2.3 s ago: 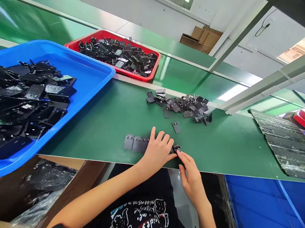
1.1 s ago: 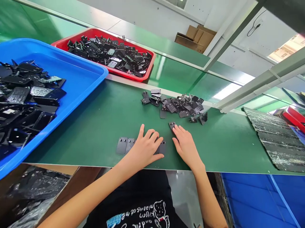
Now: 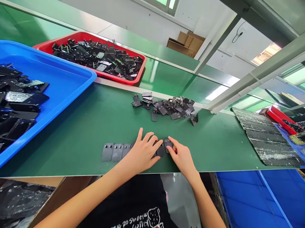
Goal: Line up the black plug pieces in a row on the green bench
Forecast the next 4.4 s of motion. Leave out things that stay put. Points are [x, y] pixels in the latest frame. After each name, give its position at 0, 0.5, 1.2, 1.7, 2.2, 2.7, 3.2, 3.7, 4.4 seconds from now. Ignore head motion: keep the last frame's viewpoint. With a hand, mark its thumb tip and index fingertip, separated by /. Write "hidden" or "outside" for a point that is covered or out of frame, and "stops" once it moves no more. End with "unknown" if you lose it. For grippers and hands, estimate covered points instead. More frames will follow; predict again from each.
black plug piece: [194, 118] [195, 119] [198, 117] [181, 147] stops
black plug piece: hidden hidden hidden hidden [183, 117] [192, 145] [186, 148] [186, 148] hidden
black plug piece: hidden hidden hidden hidden hidden [192, 135] [192, 135] [192, 147] [193, 149]
black plug piece: hidden hidden hidden hidden hidden [189, 120] [189, 120] [189, 120] [202, 145]
left hand: [160, 155]/[162, 143] [160, 155]/[160, 140] [172, 154]/[168, 143] [181, 157]/[175, 137] [181, 154]/[175, 143] [180, 155]/[175, 143] [184, 156]/[181, 139] [187, 154]/[183, 142] [193, 154]/[188, 144]
right hand: [169, 146]/[167, 139] [192, 122]/[192, 124] [201, 118]/[200, 122] [185, 145]/[189, 155] [183, 120]/[180, 116] [192, 145]/[192, 143] [191, 146]/[190, 145] [194, 146]/[198, 155] [206, 154]/[200, 145]

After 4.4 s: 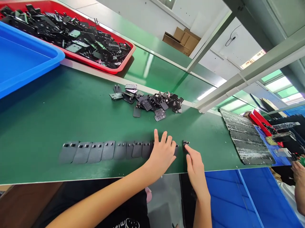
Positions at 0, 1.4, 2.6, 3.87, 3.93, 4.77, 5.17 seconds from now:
black plug piece: [68, 153] [68, 153] [68, 153] [68, 153] [68, 153] [29, 205] [25, 224]
black plug piece: [186, 146] [191, 147] [195, 149] hidden hidden hidden hidden
black plug piece: hidden [200, 144] [202, 150] [195, 158] stops
left hand: [175, 155]/[172, 144] [189, 145]/[184, 141] [194, 154]/[190, 144] unknown
right hand: [188, 156]/[184, 146] [196, 152]/[192, 149] [205, 158]/[196, 152] [58, 207]/[68, 175] [56, 187]/[74, 152] outside/[47, 181] outside/[27, 200]

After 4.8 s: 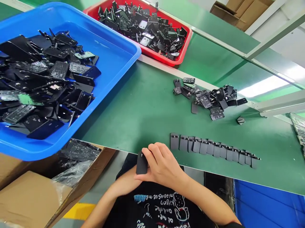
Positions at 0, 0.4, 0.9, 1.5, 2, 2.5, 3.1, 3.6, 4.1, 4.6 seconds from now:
black plug piece: [142, 164] [156, 179] [178, 172] [179, 173] [184, 178] [180, 179] [174, 169] [166, 153] [168, 157] [165, 161]
black plug piece: hidden hidden [196, 175] [191, 169] [196, 172] [193, 173] [187, 165] [179, 149] hidden hidden
black plug piece: hidden hidden [211, 178] [208, 175] [213, 177] [206, 176] [202, 165] [195, 150] hidden hidden
right hand: [130, 187]/[143, 151] [148, 218]/[156, 164] [196, 196]/[211, 168] [204, 193]/[221, 169] [214, 184]/[218, 175] [220, 203]/[243, 170] [207, 182]/[230, 158] [199, 164]/[222, 150] [165, 172]/[168, 145] [157, 183]/[160, 145]

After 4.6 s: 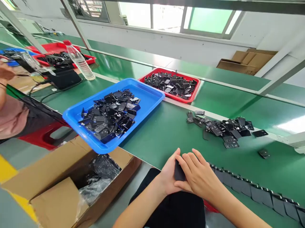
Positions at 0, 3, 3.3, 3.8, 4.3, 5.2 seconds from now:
black plug piece: [190, 160] [190, 160] [190, 160] [188, 160] [196, 164] [182, 156]
black plug piece: hidden hidden hidden hidden [203, 166] [193, 162]
right hand: [172, 185]/[176, 157] [191, 128]/[188, 122] [213, 180]/[219, 161] [179, 168]/[187, 148] [211, 175]/[210, 155] [180, 177]/[187, 152]

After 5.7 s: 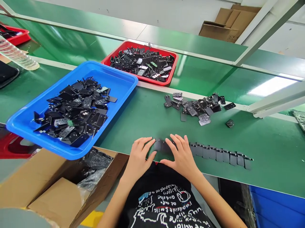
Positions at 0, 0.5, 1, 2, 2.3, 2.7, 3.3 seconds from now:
black plug piece: [158, 145] [157, 150] [153, 159] [163, 162] [161, 164] [163, 164] [159, 144]
black plug piece: [165, 146] hidden hidden [176, 161] [175, 164] hidden hidden
left hand: [153, 151]/[155, 141] [124, 150]/[129, 145] [149, 138]/[163, 139] [167, 136]/[193, 142] [166, 138]/[194, 145] [165, 146]/[178, 150] [145, 165]/[151, 154]
right hand: [159, 160]/[164, 141] [147, 165]/[150, 146] [146, 171]/[148, 150] [180, 173]/[188, 151] [188, 178]/[198, 153] [161, 182]/[165, 156] [155, 150]/[157, 135]

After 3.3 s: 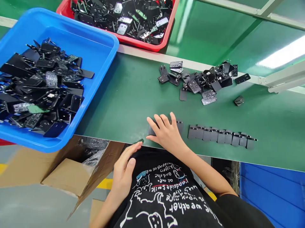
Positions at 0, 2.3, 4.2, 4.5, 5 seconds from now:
left hand: [134, 154]/[142, 141] [127, 138]/[131, 132] [169, 144]/[164, 164] [182, 148]/[175, 170] [194, 152]/[190, 172]
right hand: [147, 135]/[148, 119] [190, 144]/[197, 133] unknown

